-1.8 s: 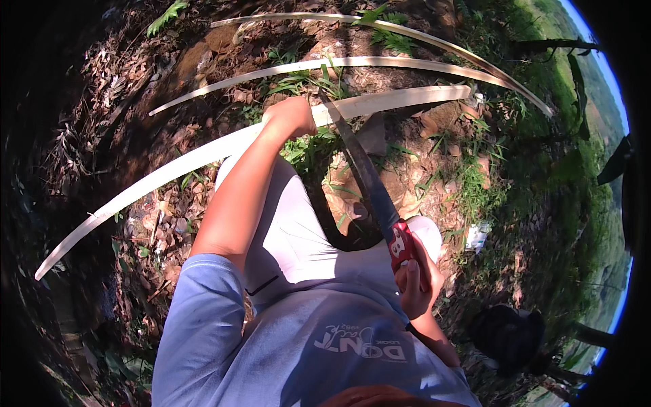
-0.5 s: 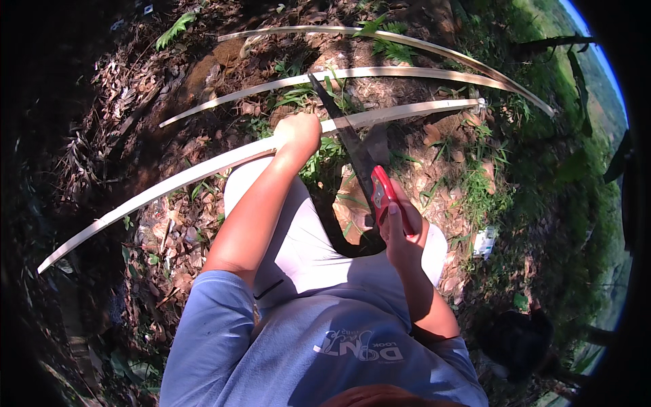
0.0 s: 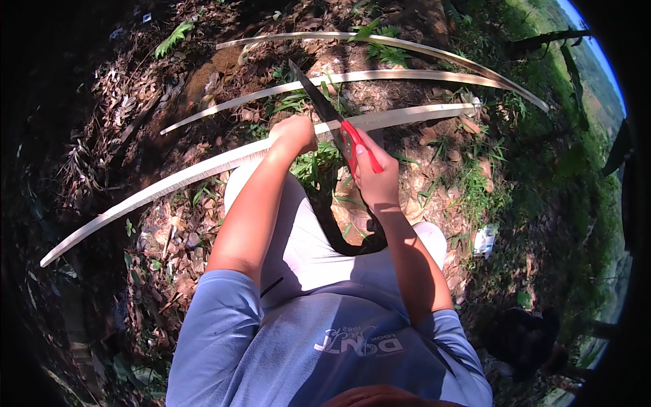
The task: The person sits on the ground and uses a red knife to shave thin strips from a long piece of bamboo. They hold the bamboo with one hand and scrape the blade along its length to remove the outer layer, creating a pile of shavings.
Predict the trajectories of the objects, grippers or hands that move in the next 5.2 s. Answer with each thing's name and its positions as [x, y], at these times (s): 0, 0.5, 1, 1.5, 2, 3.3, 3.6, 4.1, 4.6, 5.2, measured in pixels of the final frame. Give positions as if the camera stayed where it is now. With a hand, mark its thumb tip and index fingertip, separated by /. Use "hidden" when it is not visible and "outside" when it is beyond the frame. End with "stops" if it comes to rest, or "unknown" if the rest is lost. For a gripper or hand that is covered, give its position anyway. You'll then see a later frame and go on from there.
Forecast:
hand saw with red handle: [333, 120] [360, 195] [358, 171] [331, 124] [312, 103] [317, 106] [355, 181] [341, 141] [325, 109] [366, 196]
long pale bamboo slat: [258, 150] [254, 152] [249, 158] [253, 158] [255, 158] [253, 158] [248, 161] [257, 158] [258, 153] [257, 152]
right hand: [358, 150]/[355, 138] [390, 251]/[393, 225] [391, 219]/[391, 197] [361, 152]/[361, 136] [332, 116]/[332, 107] [340, 136]/[341, 120] [391, 239]/[391, 216] [372, 175]/[370, 156] [353, 141]/[351, 127] [404, 253]/[401, 234]

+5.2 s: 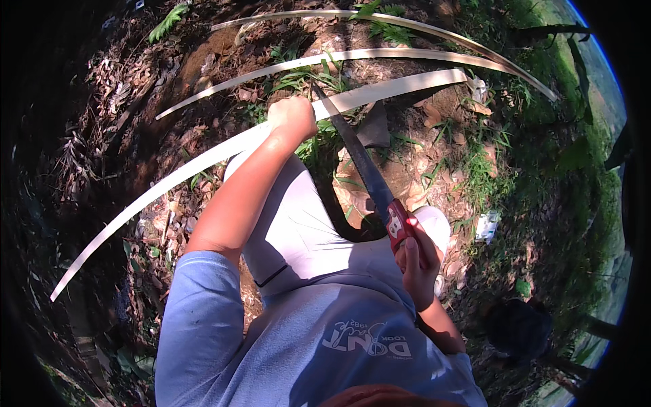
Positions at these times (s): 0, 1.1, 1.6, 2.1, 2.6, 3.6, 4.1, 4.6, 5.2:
hand saw with red handle: [371, 180] [366, 183] [310, 82] [367, 178] [319, 87] [360, 157] [339, 124] [354, 147] [367, 175]
left hand: [304, 123]/[299, 120] [300, 127]/[295, 125] [301, 124]/[295, 123] [301, 125]/[295, 123] [304, 125]/[298, 127] [309, 132]/[301, 129] [304, 137]/[303, 138] [306, 135]/[303, 139] [305, 136]/[298, 136]
right hand: [410, 241]/[407, 220] [406, 253]/[406, 230] [331, 108]/[332, 93] [407, 244]/[406, 222] [345, 120]/[346, 104] [394, 213]/[392, 193] [370, 174]/[370, 152] [391, 199]/[388, 177] [408, 230]/[407, 205]

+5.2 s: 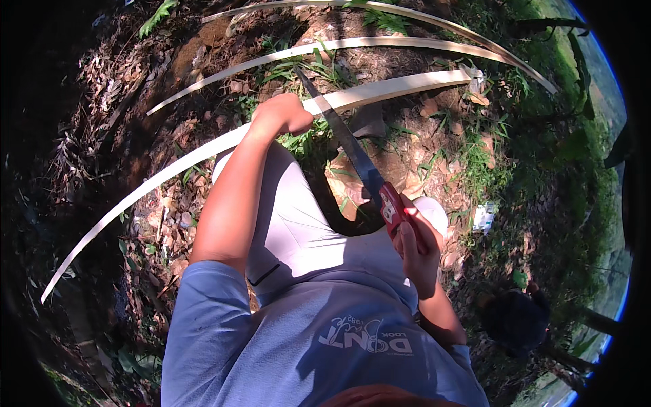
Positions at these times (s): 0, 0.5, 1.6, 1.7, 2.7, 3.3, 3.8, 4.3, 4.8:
hand saw with red handle: [363, 166] [323, 88] [338, 128] [343, 138] [336, 140] [346, 145] [336, 114] [343, 134] [349, 135]
long pale bamboo slat: [240, 134] [249, 131] [244, 136] [244, 138] [231, 140] [228, 147] [245, 140] stops
left hand: [298, 126]/[291, 126] [306, 120]/[299, 114] [298, 125]/[292, 121] [299, 127]/[293, 122] [280, 121]/[272, 116] [298, 128]/[288, 121] [290, 125]/[289, 119] [291, 123]/[287, 119] [295, 120]/[288, 118]
right hand: [406, 224]/[405, 198] [355, 120]/[352, 102] [368, 177]/[367, 158] [375, 191]/[374, 171] [367, 193]/[368, 169] [378, 202]/[380, 180] [370, 154]/[369, 133] [381, 189]/[379, 168] [384, 188]/[384, 165]

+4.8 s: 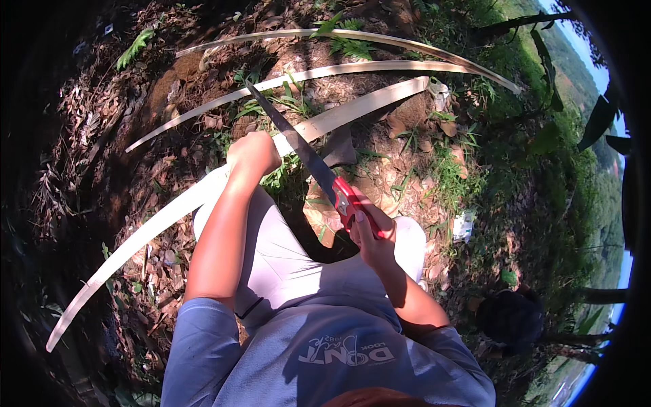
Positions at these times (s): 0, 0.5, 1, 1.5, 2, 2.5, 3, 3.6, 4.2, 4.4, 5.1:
hand saw with red handle: [318, 168] [315, 168] [345, 197] [282, 124] [294, 137] [359, 213] [290, 125] [355, 196] [313, 150] [282, 116] [369, 210]
long pale bamboo slat: [218, 180] [221, 178] [222, 176] [220, 175] [217, 176] [222, 177] [225, 175] [226, 176] [231, 174] [230, 171] [225, 175]
left hand: [266, 156]/[260, 155] [265, 157]/[260, 154] [267, 160]/[264, 156] [269, 157]/[265, 151] [268, 156]/[261, 151] [268, 157]/[265, 154] [271, 157]/[268, 152] [269, 155]/[267, 154] [275, 154]/[277, 152] [272, 154]/[271, 150] [270, 156]/[267, 152]
right hand: [356, 214]/[354, 192] [357, 218]/[352, 196] [397, 255]/[391, 231] [315, 157]/[314, 137] [328, 179]/[324, 160] [412, 272]/[406, 247] [326, 157]/[322, 138] [410, 248]/[405, 225] [360, 183]/[355, 165] [311, 140]/[309, 123] [427, 267]/[424, 244]

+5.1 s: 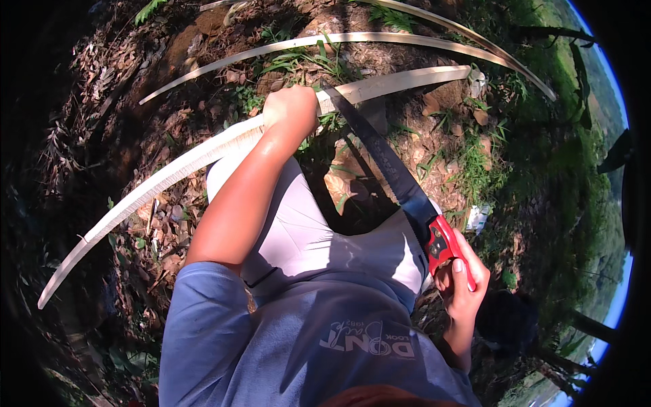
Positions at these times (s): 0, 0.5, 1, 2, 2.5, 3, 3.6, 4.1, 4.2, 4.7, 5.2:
hand saw with red handle: [404, 186] [365, 126] [327, 69] [384, 180] [319, 68] [385, 189] [317, 64] [386, 185] [377, 164] [329, 96] [369, 165]
right hand: [454, 256]/[453, 231] [410, 170]/[405, 151] [354, 114]/[353, 94] [425, 248]/[423, 222] [352, 105]/[348, 87] [428, 261]/[425, 235] [347, 98]/[344, 83] [422, 254]/[423, 227] [415, 220]/[414, 196] [364, 145]/[361, 126] [403, 226]/[403, 202]

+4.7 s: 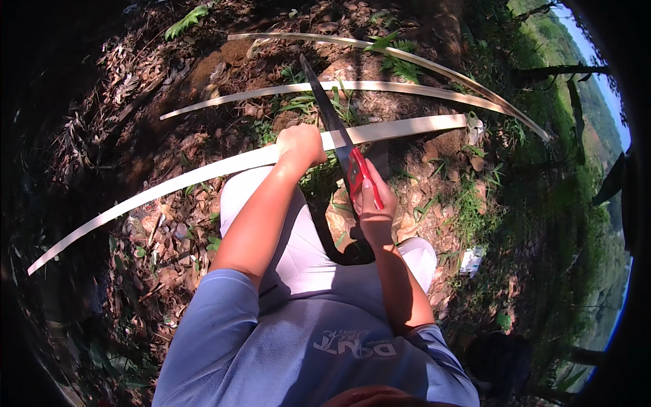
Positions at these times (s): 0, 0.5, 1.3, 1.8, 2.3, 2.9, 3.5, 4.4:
hand saw with red handle: [341, 140] [370, 204] [378, 231] [338, 114] [382, 229] [338, 117] [381, 213] [349, 142]
right hand: [367, 186]/[365, 169] [397, 259]/[398, 239] [404, 293]/[405, 273] [353, 155]/[355, 138] [406, 292]/[407, 271] [359, 162]/[361, 145] [412, 284]/[414, 264] [366, 184]/[366, 168]

